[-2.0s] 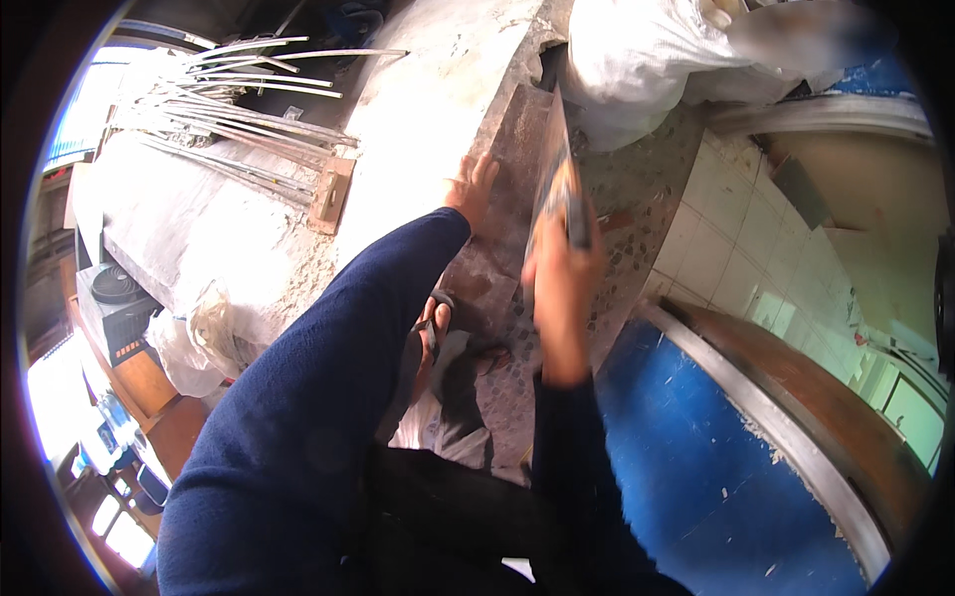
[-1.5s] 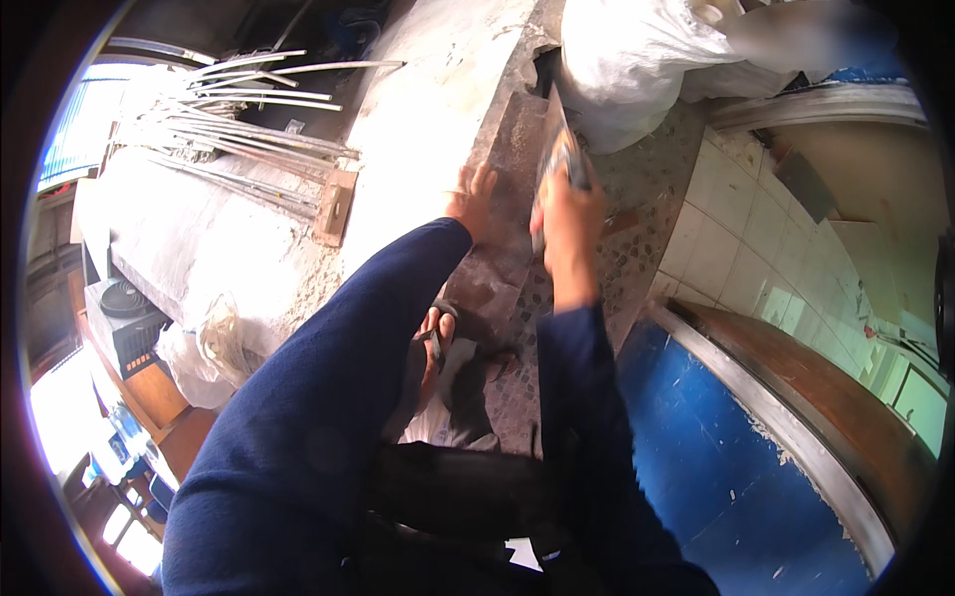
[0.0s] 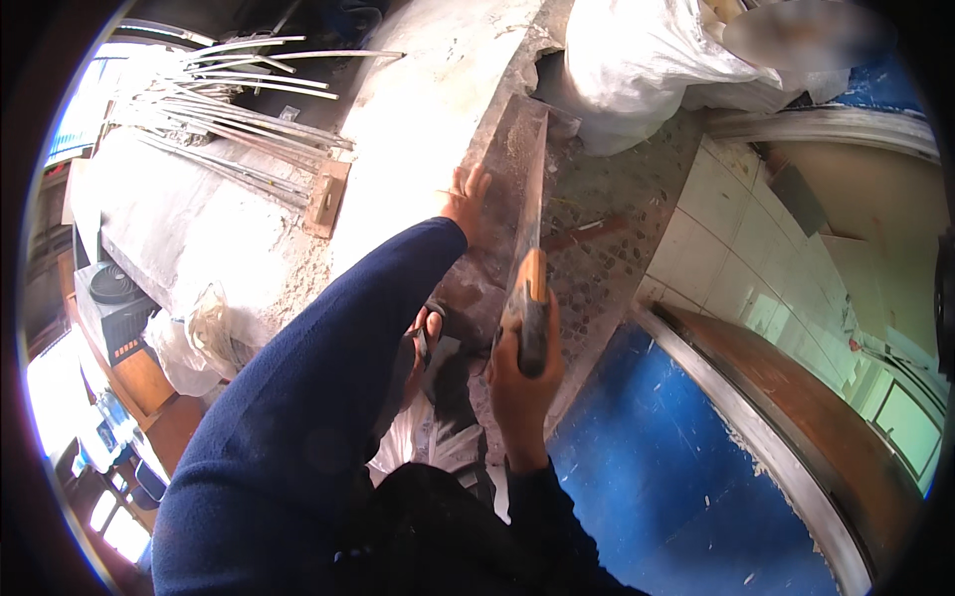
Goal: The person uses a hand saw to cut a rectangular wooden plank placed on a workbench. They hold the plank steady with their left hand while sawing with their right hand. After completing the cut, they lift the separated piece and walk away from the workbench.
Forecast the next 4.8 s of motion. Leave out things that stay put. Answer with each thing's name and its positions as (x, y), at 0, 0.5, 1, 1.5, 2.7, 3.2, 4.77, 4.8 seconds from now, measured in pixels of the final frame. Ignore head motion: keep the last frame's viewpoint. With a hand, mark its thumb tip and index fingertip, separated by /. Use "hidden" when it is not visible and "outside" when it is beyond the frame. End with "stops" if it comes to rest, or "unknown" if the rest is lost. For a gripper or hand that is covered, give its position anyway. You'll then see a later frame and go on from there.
hand saw with orange and black handle: (533, 265) (542, 239) (558, 171) (573, 146) (567, 161) (566, 149) (558, 174) (558, 160)
right hand: (511, 309)/(542, 273) (517, 282)/(547, 250) (531, 217)/(549, 195) (542, 185)/(551, 172) (548, 199)/(549, 190) (534, 187)/(546, 168) (533, 203)/(543, 183) (531, 198)/(541, 180)

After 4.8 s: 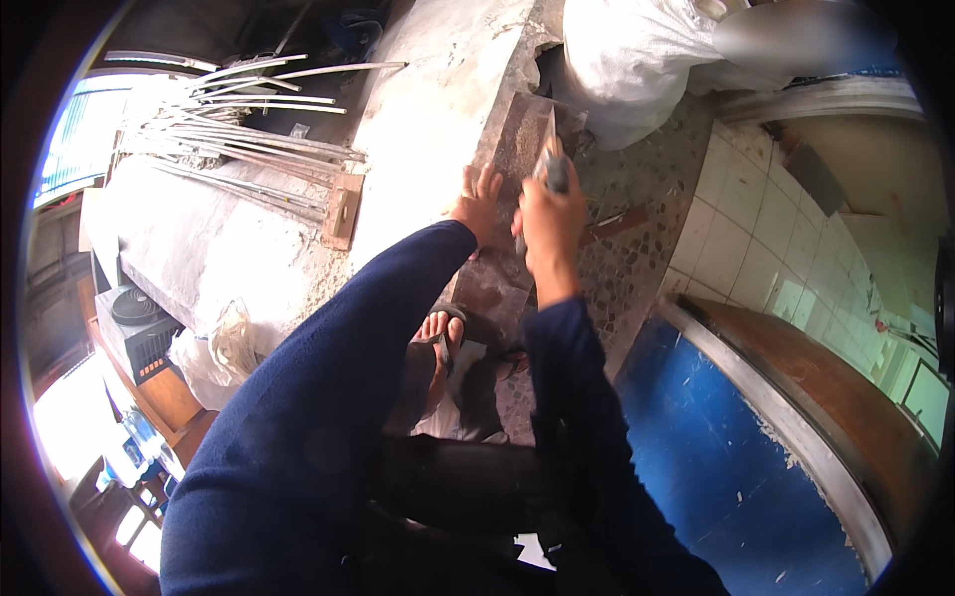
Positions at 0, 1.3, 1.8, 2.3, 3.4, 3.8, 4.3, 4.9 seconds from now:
hand saw with orange and black handle: (554, 152) (554, 151) (555, 176) (527, 219) (535, 236) (533, 238) (540, 188) (536, 199)
right hand: (530, 194)/(539, 174) (530, 194)/(543, 172) (521, 213)/(532, 188) (516, 270)/(539, 239) (517, 273)/(537, 236) (514, 278)/(540, 241) (516, 233)/(544, 206) (516, 248)/(543, 219)

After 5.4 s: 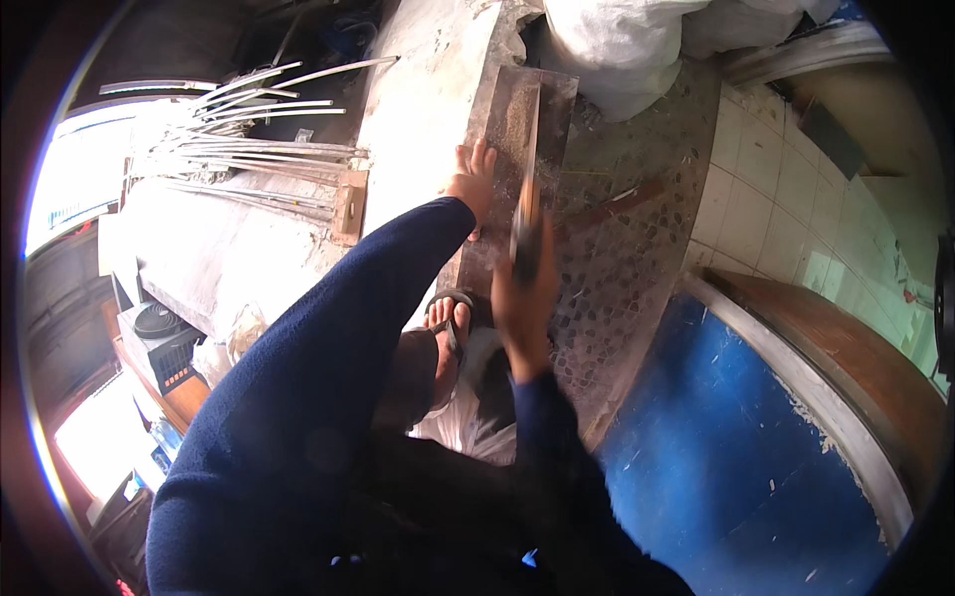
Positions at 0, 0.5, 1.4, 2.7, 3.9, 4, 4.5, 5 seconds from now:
hand saw with orange and black handle: (528, 204) (513, 265) (501, 285) (537, 284) (539, 172) (541, 137) (527, 175) (519, 254)
left hand: (463, 241)/(479, 169) (461, 233)/(481, 158) (463, 242)/(483, 159) (463, 236)/(484, 151) (471, 242)/(488, 152) (471, 241)/(489, 154) (463, 245)/(485, 166) (457, 247)/(480, 162)
right hand: (503, 245)/(536, 206) (489, 309)/(531, 264) (489, 317)/(515, 277) (508, 344)/(541, 311) (526, 225)/(552, 199) (521, 194)/(544, 174) (520, 221)/(542, 184) (506, 280)/(535, 247)

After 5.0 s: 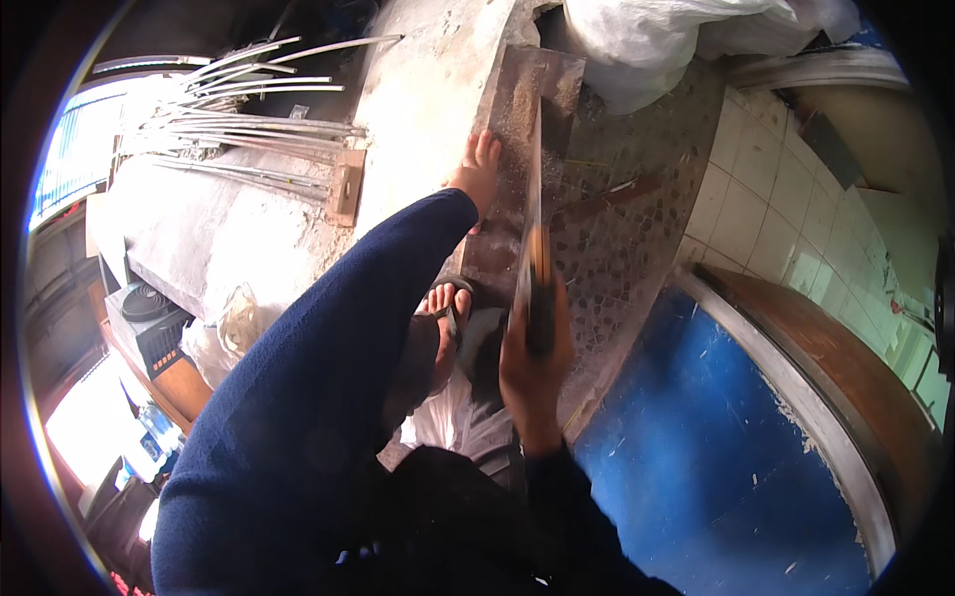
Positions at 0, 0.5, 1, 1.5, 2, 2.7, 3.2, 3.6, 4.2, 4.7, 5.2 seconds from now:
hand saw with orange and black handle: (539, 249) (549, 258) (543, 210) (560, 153) (555, 139) (540, 297) (553, 254) (542, 293) (549, 142) (549, 157) (549, 219)
left hand: (465, 231)/(495, 146) (467, 228)/(490, 153) (466, 237)/(497, 155) (477, 225)/(496, 151) (478, 231)/(501, 152) (469, 226)/(493, 150) (471, 219)/(497, 140) (470, 224)/(498, 144) (472, 218)/(494, 142) (467, 208)/(495, 133) (463, 211)/(497, 139)
right hand: (525, 274)/(554, 242) (532, 294)/(556, 262) (529, 253)/(561, 214) (540, 202)/(566, 177) (535, 188)/(548, 158) (527, 321)/(549, 291) (527, 281)/(554, 245) (523, 317)/(553, 283) (518, 185)/(541, 160) (525, 214)/(548, 189) (520, 262)/(549, 230)

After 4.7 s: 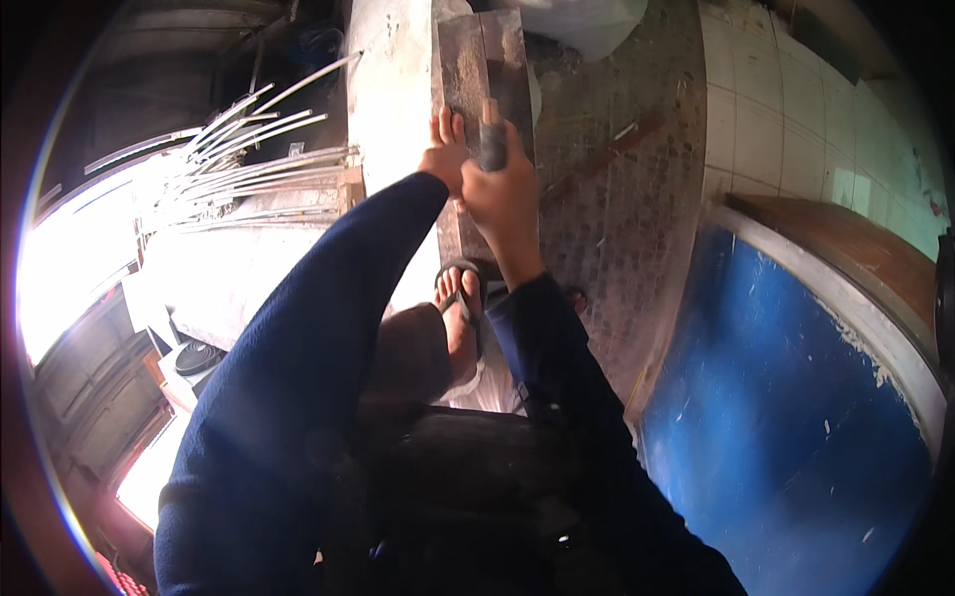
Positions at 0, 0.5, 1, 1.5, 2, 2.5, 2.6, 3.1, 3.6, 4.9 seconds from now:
hand saw with orange and black handle: (491, 119) (508, 179) (509, 246) (514, 313) (522, 309) (521, 305) (492, 208) (491, 123) (518, 111) (584, 234)
dark brown rectangular wooden plank: (482, 140) (492, 148) (487, 149) (490, 151) (493, 150) (489, 150) (485, 150) (483, 144) (517, 138) (576, 199)
left hand: (459, 199)/(460, 120) (456, 203)/(464, 124) (455, 215)/(456, 130) (457, 220)/(455, 131) (456, 221)/(448, 136) (455, 217)/(449, 132) (461, 214)/(456, 128) (462, 205)/(459, 115) (476, 172)/(485, 129) (479, 214)/(483, 144)
right hand: (483, 183)/(504, 152) (490, 231)/(514, 192) (501, 277)/(528, 231) (501, 338)/(527, 297) (507, 330)/(531, 289) (505, 330)/(528, 290) (494, 263)/(516, 217) (495, 179)/(508, 149) (510, 167)/(528, 145) (589, 264)/(591, 270)

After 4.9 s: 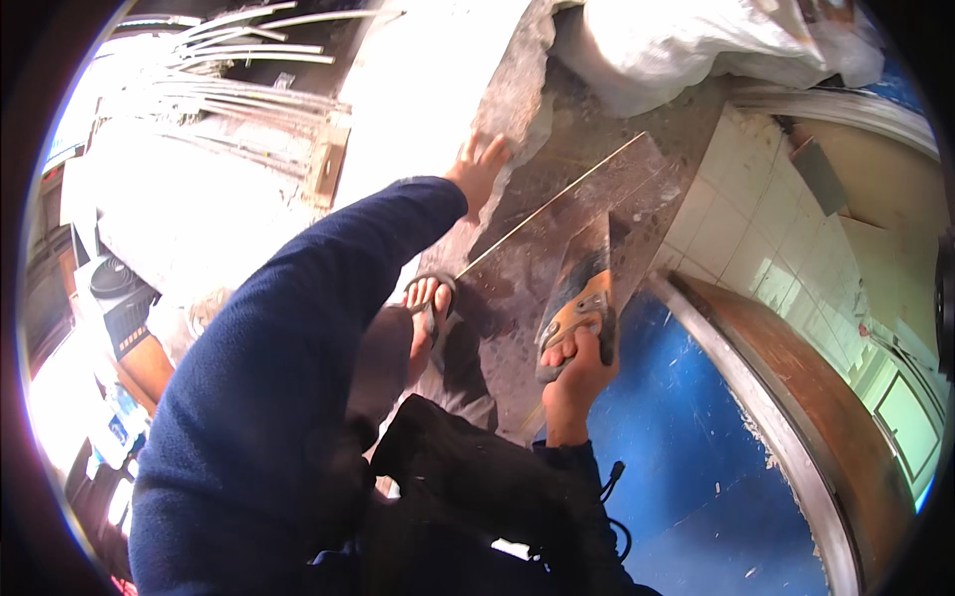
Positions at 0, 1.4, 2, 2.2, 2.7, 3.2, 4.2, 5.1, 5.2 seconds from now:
hand saw with orange and black handle: (585, 295) (585, 276) (563, 217) (540, 205) (561, 187) (549, 181) (535, 288) (530, 287) (539, 293)
dark brown rectangular wooden plank: (564, 243) (556, 221) (527, 174) (516, 168) (523, 168) (516, 165) (511, 168) (506, 165) (522, 174)
left hand: (469, 222)/(498, 156) (475, 250)/(499, 182) (480, 225)/(503, 140) (474, 225)/(506, 141) (474, 224)/(504, 137) (469, 222)/(492, 141) (465, 230)/(496, 142) stops
right hand: (580, 321)/(582, 329) (559, 301)/(575, 273) (528, 266)/(562, 232) (517, 248)/(552, 218) (532, 248)/(555, 216) (512, 235)/(535, 209) (514, 335)/(546, 298) (519, 326)/(549, 288) (517, 336)/(549, 299)

